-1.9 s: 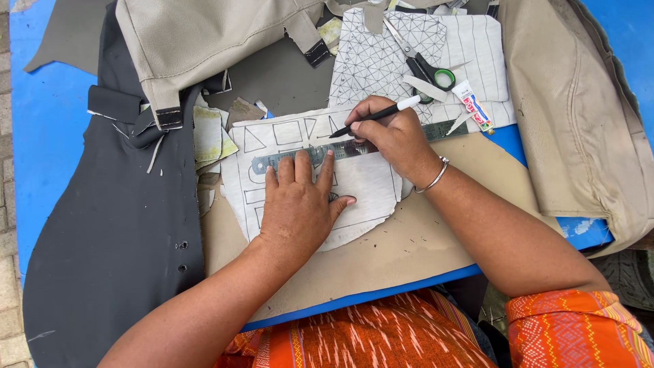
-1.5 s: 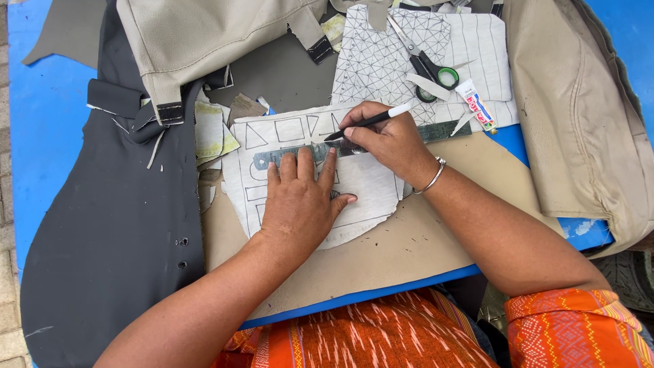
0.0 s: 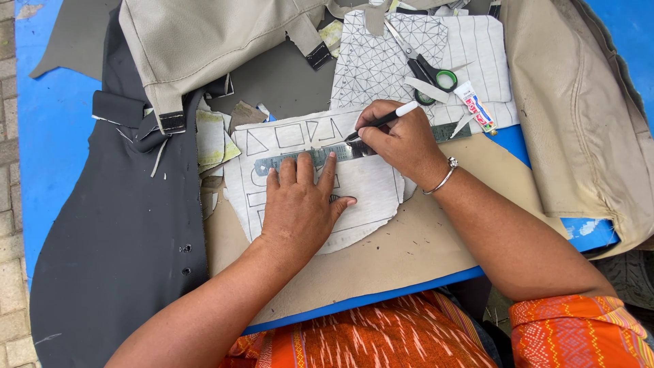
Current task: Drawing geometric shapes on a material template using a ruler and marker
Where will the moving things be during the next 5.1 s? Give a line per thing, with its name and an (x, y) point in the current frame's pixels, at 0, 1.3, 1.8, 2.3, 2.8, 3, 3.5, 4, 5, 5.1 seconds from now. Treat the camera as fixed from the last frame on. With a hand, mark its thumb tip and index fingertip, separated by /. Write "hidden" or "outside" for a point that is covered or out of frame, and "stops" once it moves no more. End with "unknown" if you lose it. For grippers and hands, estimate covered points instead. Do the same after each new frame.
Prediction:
black marker with white cap: (381, 122) (385, 116) (362, 125) (362, 127) (386, 111) (385, 112) (381, 123) (374, 125) (389, 120) (389, 119)
steel ruler: (363, 148) (362, 149) (361, 149) (361, 149) (365, 160) (371, 170) (373, 156) (374, 153) stops
small white scrap strip: (461, 125) (461, 125) (461, 125) (461, 125) (466, 141) (476, 160) (471, 138) (470, 128) stops
left hand: (353, 200)/(331, 157) (352, 200)/(331, 157) (352, 200)/(331, 157) (351, 201)/(331, 156) (355, 213)/(333, 168) (362, 224)/(340, 177) (366, 210)/(344, 163) stops
right hand: (362, 129)/(358, 127) (364, 126)/(359, 124) (342, 131)/(336, 125) (341, 134)/(336, 130) (363, 110)/(357, 105) (361, 108)/(353, 103) (356, 133)/(352, 130) (351, 137)/(347, 134) (375, 128)/(373, 131) (375, 128)/(375, 132)

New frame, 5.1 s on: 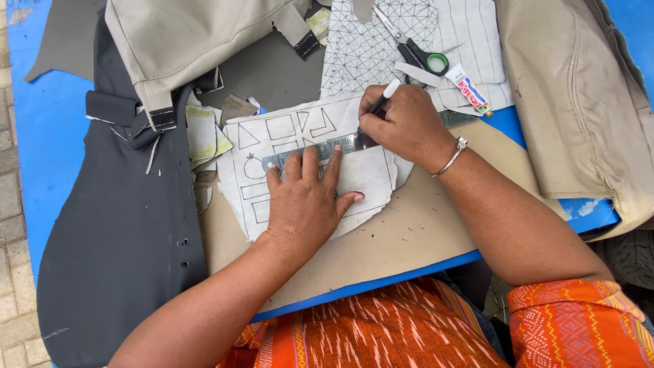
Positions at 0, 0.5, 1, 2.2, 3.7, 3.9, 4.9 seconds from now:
black marker with white cap: (378, 105) (376, 112) (363, 123) (362, 131) (404, 86) (393, 95) (366, 149)
steel ruler: (369, 140) (375, 157) (373, 151) (374, 152) (364, 163) (362, 162) (334, 199)
small white scrap strip: (465, 110) (480, 146) (477, 132) (485, 139) (456, 204) (459, 210) (361, 291)
left hand: (361, 195)/(337, 151) (364, 213)/(342, 168) (364, 210)/(342, 162) (363, 209)/(343, 163) (350, 195)/(335, 154) (352, 187)/(342, 147) (330, 187)/(321, 139)
right hand: (365, 115)/(365, 120) (354, 125)/(351, 124) (346, 134)/(340, 134) (346, 141)/(344, 139) (377, 88)/(363, 72) (368, 96)/(351, 88) (348, 146)/(347, 142)

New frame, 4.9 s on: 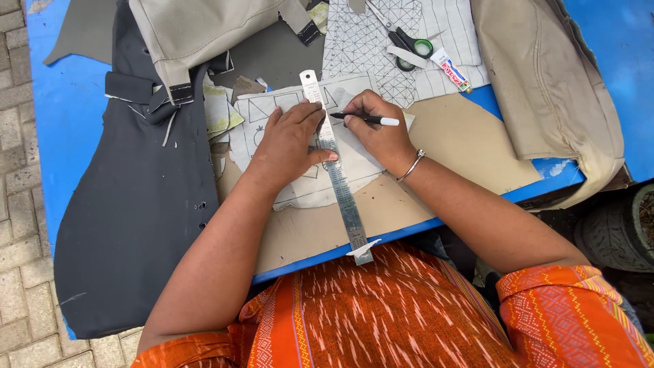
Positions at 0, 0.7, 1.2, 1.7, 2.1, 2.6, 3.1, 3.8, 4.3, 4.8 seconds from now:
black marker with white cap: (365, 119) (362, 121) (371, 122) (396, 104) (391, 106) (396, 108) (390, 106) (391, 111) (389, 106) (386, 107)
steel ruler: (336, 168) (339, 167) (339, 167) (364, 170) stops
small white scrap strip: (364, 247) (370, 247) (370, 247) (389, 249) stops
left hand: (333, 155)/(323, 113) (337, 156)/(324, 113) (339, 157)/(325, 114) (364, 156)/(353, 113) (366, 156)/(355, 113) (366, 155)/(355, 114) (367, 155)/(355, 113) (367, 156)/(355, 113) (360, 157)/(347, 117) (362, 157)/(348, 116)
right hand: (349, 116)/(347, 112) (345, 119)/(344, 115) (352, 119)/(352, 118) (379, 102)/(376, 101) (377, 103)/(374, 102) (381, 105)/(377, 108) (377, 103)/(375, 104) (380, 106)/(376, 108) (376, 104)/(373, 104) (374, 103)/(372, 104)

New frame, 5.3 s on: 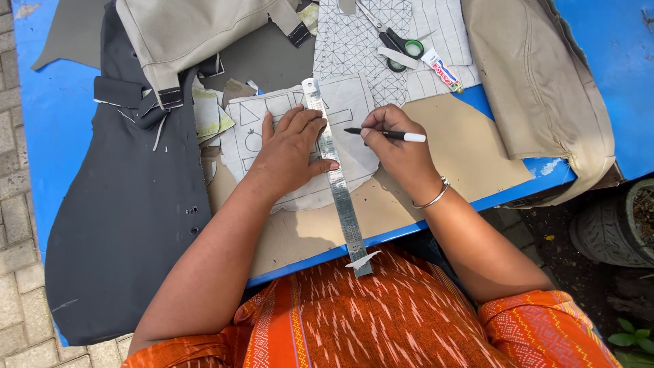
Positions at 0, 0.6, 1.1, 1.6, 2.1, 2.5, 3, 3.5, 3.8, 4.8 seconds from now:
black marker with white cap: (385, 134) (362, 152) (364, 164) (368, 178) (370, 205) (391, 186) (424, 137) (408, 149) (420, 141) (383, 140)
steel ruler: (336, 177) (338, 177) (338, 177) (337, 177) (341, 170) (353, 163) (366, 150) (375, 148) (386, 146) (372, 163)
white template with drawn shapes: (301, 143) (302, 143) (302, 143) (302, 143) (301, 138) (301, 157) (309, 142) (311, 143) (316, 144) (308, 137)
left hand: (336, 166)/(323, 122) (334, 166)/(324, 123) (333, 166)/(324, 124) (334, 167)/(324, 124) (337, 171)/(315, 125) (350, 216)/(325, 174) (299, 208)/(315, 188) (335, 204)/(348, 189) (327, 210)/(339, 196) (375, 212)/(351, 175)
right hand: (368, 131)/(365, 127) (356, 152)/(347, 138) (358, 163)/(349, 153) (361, 178)/(354, 167) (362, 216)/(360, 189) (390, 195)/(382, 173) (425, 142)/(413, 133) (409, 154)/(398, 143) (417, 146)/(406, 136) (368, 142)/(368, 141)

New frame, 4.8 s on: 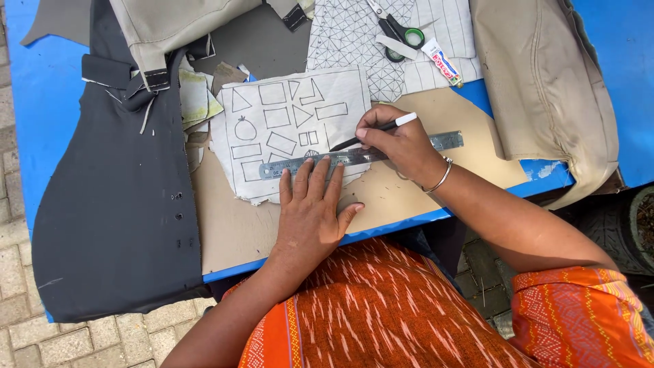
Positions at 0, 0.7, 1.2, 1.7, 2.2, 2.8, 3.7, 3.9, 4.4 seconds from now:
black marker with white cap: (374, 132) (369, 79) (312, 57) (353, 91) (366, 116) (361, 123) (378, 113) (379, 112) (394, 124)
steel ruler: (362, 155) (358, 148) (351, 142) (350, 141) (350, 143) (351, 143) (351, 142) (351, 143) (355, 146)
left hand: (362, 206)/(340, 167) (363, 203)/(336, 162) (359, 200)/(332, 157) (356, 190)/(329, 154) (354, 190)/(329, 155) (355, 190)/(329, 156) (354, 189)/(329, 155) (354, 190)/(329, 155) (354, 196)/(332, 157)
right hand: (358, 134)/(359, 132) (351, 78)/(340, 65) (307, 70)/(298, 60) (340, 85)/(330, 89) (347, 126)/(343, 119) (343, 130)/(341, 124) (361, 119)/(362, 118) (362, 119)/(362, 117) (381, 121)/(368, 102)

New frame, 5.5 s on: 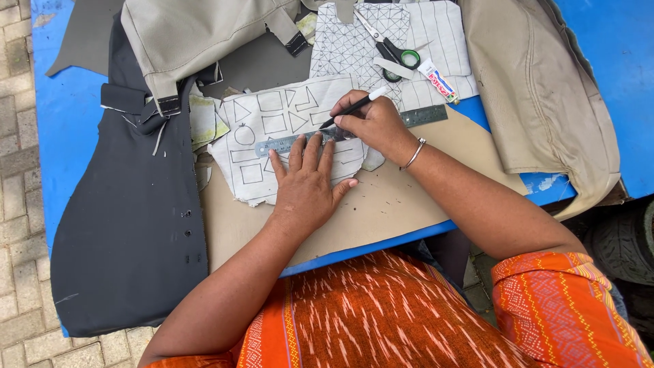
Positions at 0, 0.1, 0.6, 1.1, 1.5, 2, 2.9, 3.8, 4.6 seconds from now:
black marker with white cap: (354, 107) (353, 108) (358, 107) (374, 96) (395, 132) (428, 122) (387, 103) (386, 107) (383, 108)
steel ruler: (352, 131) (351, 131) (351, 131) (352, 131) (356, 142) (375, 116) (340, 135) (348, 134) (349, 134)
left hand: (356, 180)/(331, 144) (356, 180)/(331, 143) (355, 176)/(331, 143) (354, 175)/(330, 143) (355, 182)/(333, 153) (338, 158)/(329, 124) (344, 153)/(342, 122) (353, 157)/(347, 121) (354, 157)/(346, 119)
right hand: (336, 119)/(332, 112) (336, 120)/(332, 112) (343, 117)/(342, 113) (358, 104)/(354, 101) (388, 148)/(377, 124) (404, 134)/(401, 111) (367, 107)/(366, 99) (368, 108)/(366, 105) (367, 110)/(365, 105)

